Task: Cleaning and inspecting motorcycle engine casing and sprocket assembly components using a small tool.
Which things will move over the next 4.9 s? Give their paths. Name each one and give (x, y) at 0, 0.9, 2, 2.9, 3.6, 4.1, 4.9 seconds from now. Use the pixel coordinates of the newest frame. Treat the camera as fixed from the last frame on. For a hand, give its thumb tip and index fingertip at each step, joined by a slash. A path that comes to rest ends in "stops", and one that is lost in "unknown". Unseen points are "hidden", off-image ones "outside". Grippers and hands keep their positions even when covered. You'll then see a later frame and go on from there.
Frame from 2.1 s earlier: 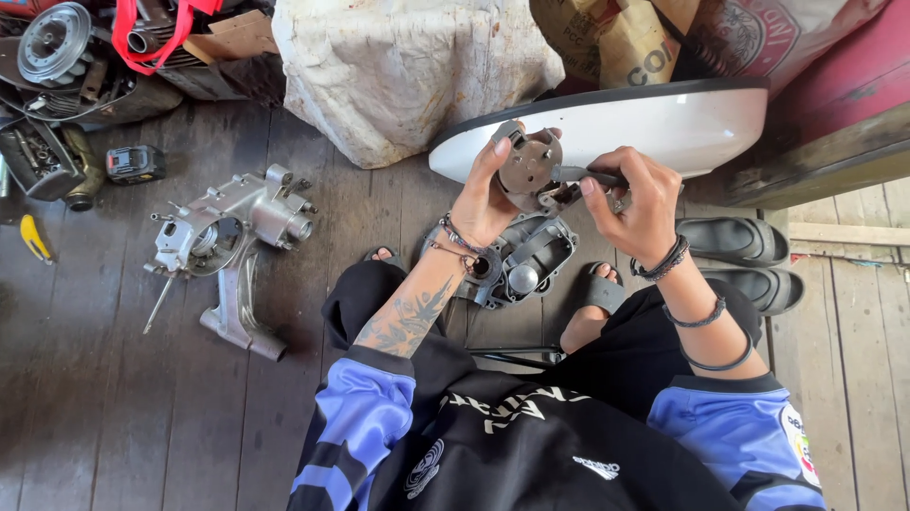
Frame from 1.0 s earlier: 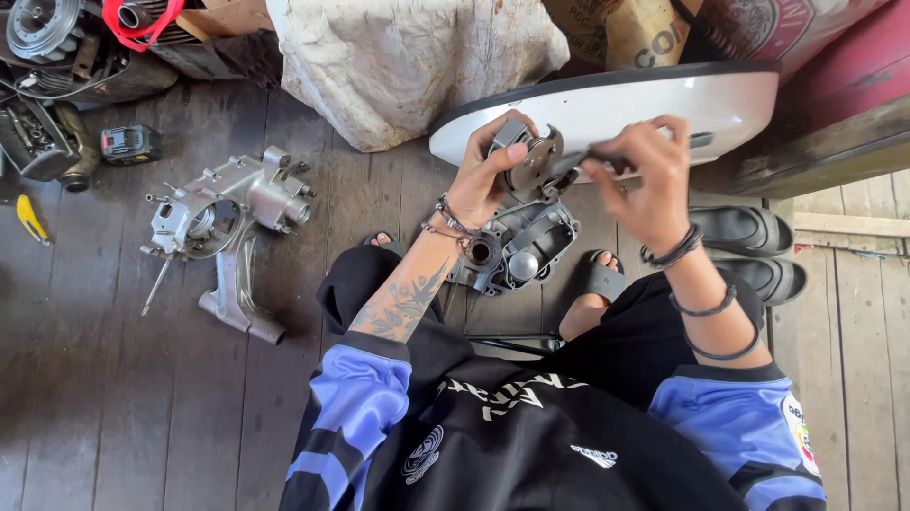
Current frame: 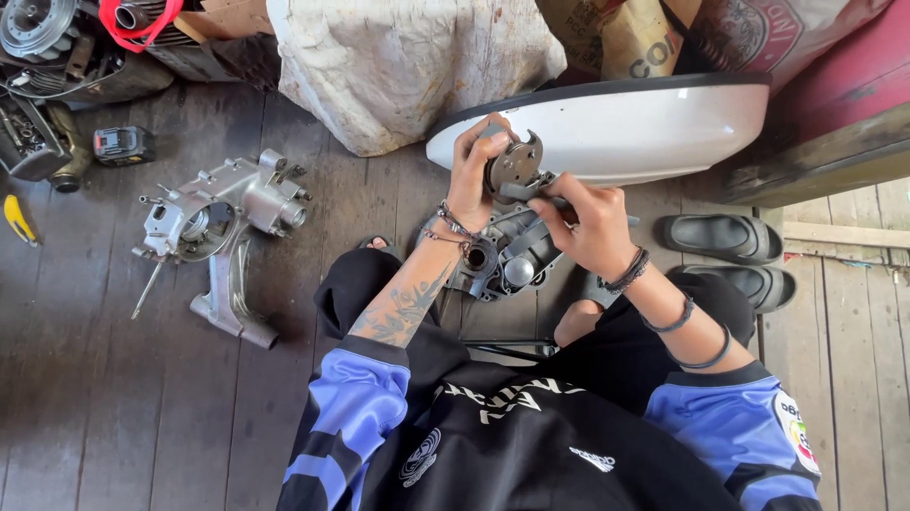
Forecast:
small dark cleaning brush: (563, 204) (562, 200) (568, 199) (603, 172) (629, 156) (627, 154) (562, 200)
left hand: (509, 132)/(516, 146) (508, 132)/(513, 149) (500, 137)/(508, 148) (515, 148)/(514, 159) (539, 156)/(503, 173) (534, 160)/(499, 171) (501, 136)/(498, 144)
right hand: (536, 197)/(546, 201) (540, 191)/(550, 194) (533, 201)/(555, 203) (536, 200)/(556, 191) (558, 171)/(586, 168) (559, 177)/(584, 169) (529, 199)/(546, 201)

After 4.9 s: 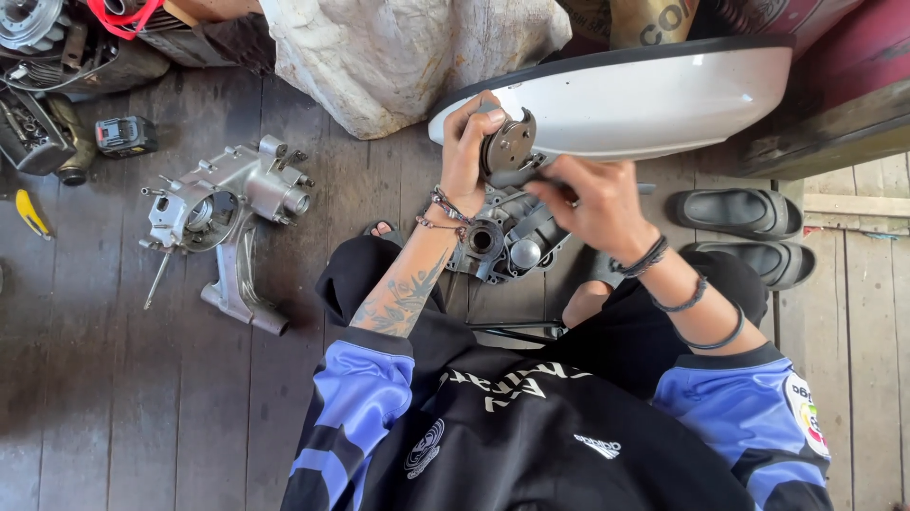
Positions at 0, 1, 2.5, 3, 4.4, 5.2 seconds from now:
small dark cleaning brush: (566, 182) (569, 180) (561, 195) (564, 200) (557, 206) (600, 137)
left hand: (500, 115)/(497, 124) (508, 121)/(502, 139) (518, 127)/(504, 144) (505, 117)/(504, 133) (516, 116)/(491, 139) (507, 107)/(495, 139)
right hand: (530, 181)/(549, 183) (549, 161)/(562, 174) (540, 186)/(561, 193) (541, 187)/(556, 193) (527, 193)/(551, 197) (553, 160)/(567, 145)

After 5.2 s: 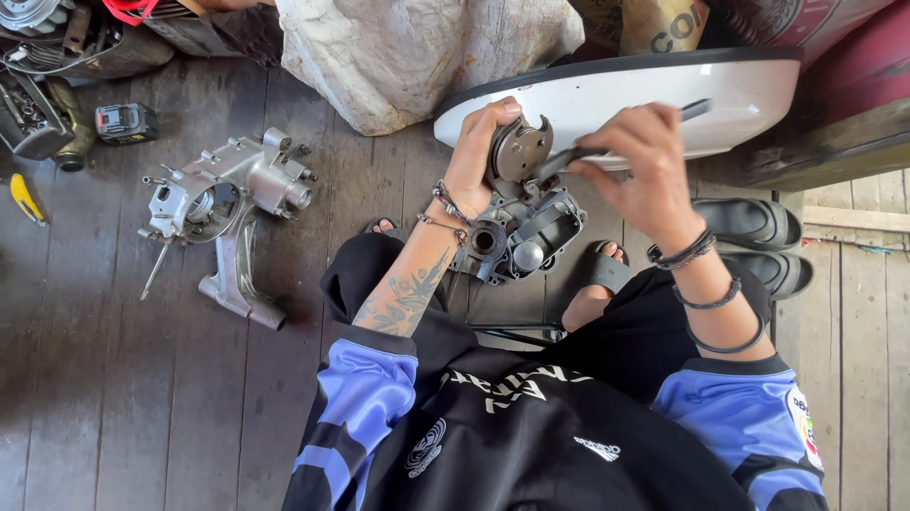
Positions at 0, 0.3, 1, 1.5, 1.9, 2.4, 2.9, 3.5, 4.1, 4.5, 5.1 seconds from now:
small dark cleaning brush: (614, 142) (620, 144) (615, 151) (579, 173) (576, 176) (574, 185) (571, 183) (578, 171) (572, 175) (569, 200) (567, 199)
left hand: (522, 108)/(509, 139) (526, 111)/(514, 139) (513, 107)/(513, 128) (518, 114)/(513, 133) (513, 109)/(504, 133) (515, 106)/(499, 133) (510, 101)/(499, 126) (506, 110)/(505, 124) (507, 107)/(500, 121) (514, 114)/(501, 135) (511, 110)/(496, 133)
right hand: (567, 163)/(581, 148) (560, 171)/(576, 155) (591, 142)/(603, 140) (559, 158)/(575, 167) (556, 162)/(572, 170) (552, 170)/(570, 178) (550, 171)/(565, 173) (556, 161)/(580, 171) (546, 163)/(568, 177) (532, 191)/(554, 200) (532, 190)/(550, 198)

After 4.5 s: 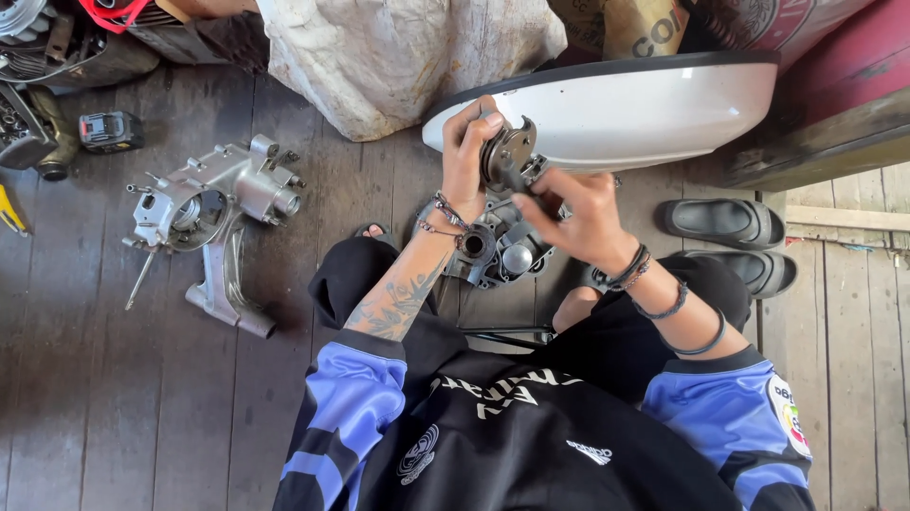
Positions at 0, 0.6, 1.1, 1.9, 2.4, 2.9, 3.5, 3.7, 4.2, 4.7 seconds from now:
small dark cleaning brush: (555, 203) (552, 203) (576, 164) (610, 146) (620, 141) (616, 147) (644, 124) (588, 160) (558, 175) (568, 171)
left hand: (498, 119)/(486, 140) (494, 115)/(481, 138) (495, 118)/(490, 135) (526, 132)/(510, 157) (519, 126)/(499, 147) (517, 127)/(495, 148) (509, 129)/(516, 146) (490, 110)/(496, 133) (500, 117)/(496, 138) (516, 129)/(507, 154)
right hand: (518, 195)/(539, 204) (517, 194)/(536, 201) (542, 164)/(559, 156) (536, 197)/(565, 165) (538, 194)/(580, 156) (529, 199)/(570, 165) (589, 150)/(613, 127) (567, 148)/(566, 131) (544, 165)/(545, 163) (562, 161)/(563, 160)

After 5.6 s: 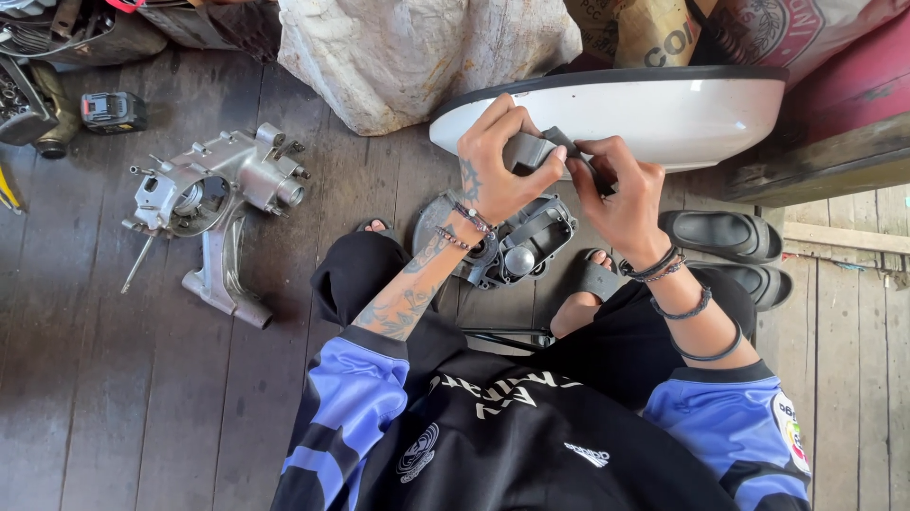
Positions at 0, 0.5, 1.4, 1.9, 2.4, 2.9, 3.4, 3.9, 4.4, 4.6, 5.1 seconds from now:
round metal gear selector assembly: (529, 153) (512, 137) (525, 152) (528, 155) (525, 155) (521, 174) (550, 180) (542, 215) (540, 211) (550, 203) (588, 211)
small dark cleaning brush: (594, 165) (583, 157) (598, 152) (589, 169) (595, 181) (585, 158) (609, 153) (603, 183) (603, 190) (623, 195) (683, 233)
left hand: (561, 147)/(530, 149) (543, 120)/(518, 136) (550, 132)/(527, 152) (552, 125)/(531, 153) (543, 127)/(521, 151) (512, 122)/(522, 153) (529, 126)/(548, 120) (531, 174)/(529, 166) (531, 174)/(522, 177) (527, 162)/(529, 166) (565, 237)/(552, 215)
right hand: (577, 158)/(585, 158) (570, 150)/(580, 146) (562, 147)/(578, 145) (573, 165)/(566, 145) (603, 176)/(565, 141) (553, 182)/(554, 164) (581, 156)/(586, 183) (565, 196)/(580, 221) (562, 196)/(577, 219) (574, 187)/(587, 210) (624, 218)/(624, 222)

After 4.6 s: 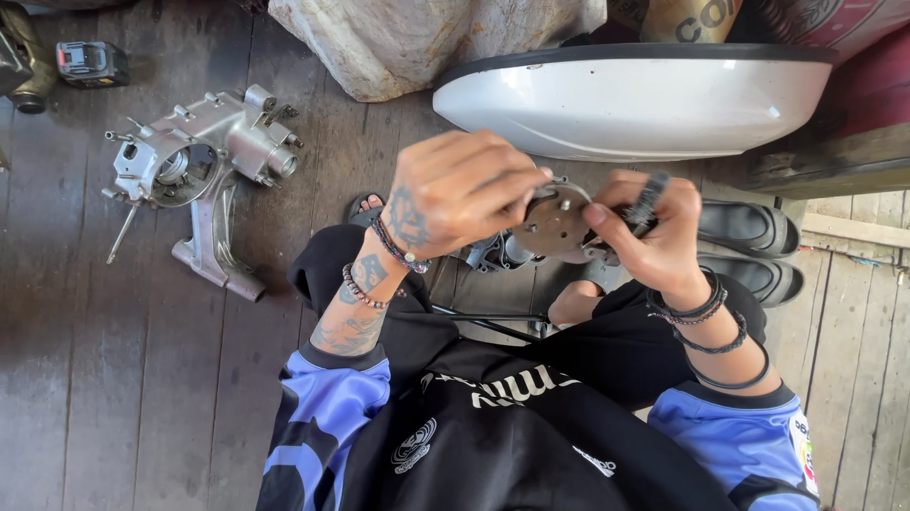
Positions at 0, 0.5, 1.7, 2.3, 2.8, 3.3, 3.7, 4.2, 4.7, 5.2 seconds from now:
round metal gear selector assembly: (557, 224) (600, 241) (591, 188) (569, 184) (578, 202) (570, 199) (575, 207) (567, 255) (570, 215) (581, 183)
small dark cleaning brush: (640, 216) (705, 272) (663, 207) (640, 219) (641, 233) (662, 211) stops
left hand: (533, 186)/(536, 186) (571, 279)/(558, 247) (597, 193)/(620, 127) (498, 129)/(590, 162) (516, 141)/(597, 177) (525, 117)/(598, 184) (527, 124)/(610, 156) (559, 161)/(606, 223) (547, 115)/(617, 182) (572, 119)/(615, 136)
right hand: (585, 203)/(598, 228) (639, 249)/(638, 248) (619, 208)/(626, 198) (591, 230)/(610, 135) (590, 221)/(631, 168) (593, 224)/(609, 171) (585, 247)/(607, 171) (619, 281)/(588, 182) (592, 260)/(595, 190) (587, 223)/(628, 175)

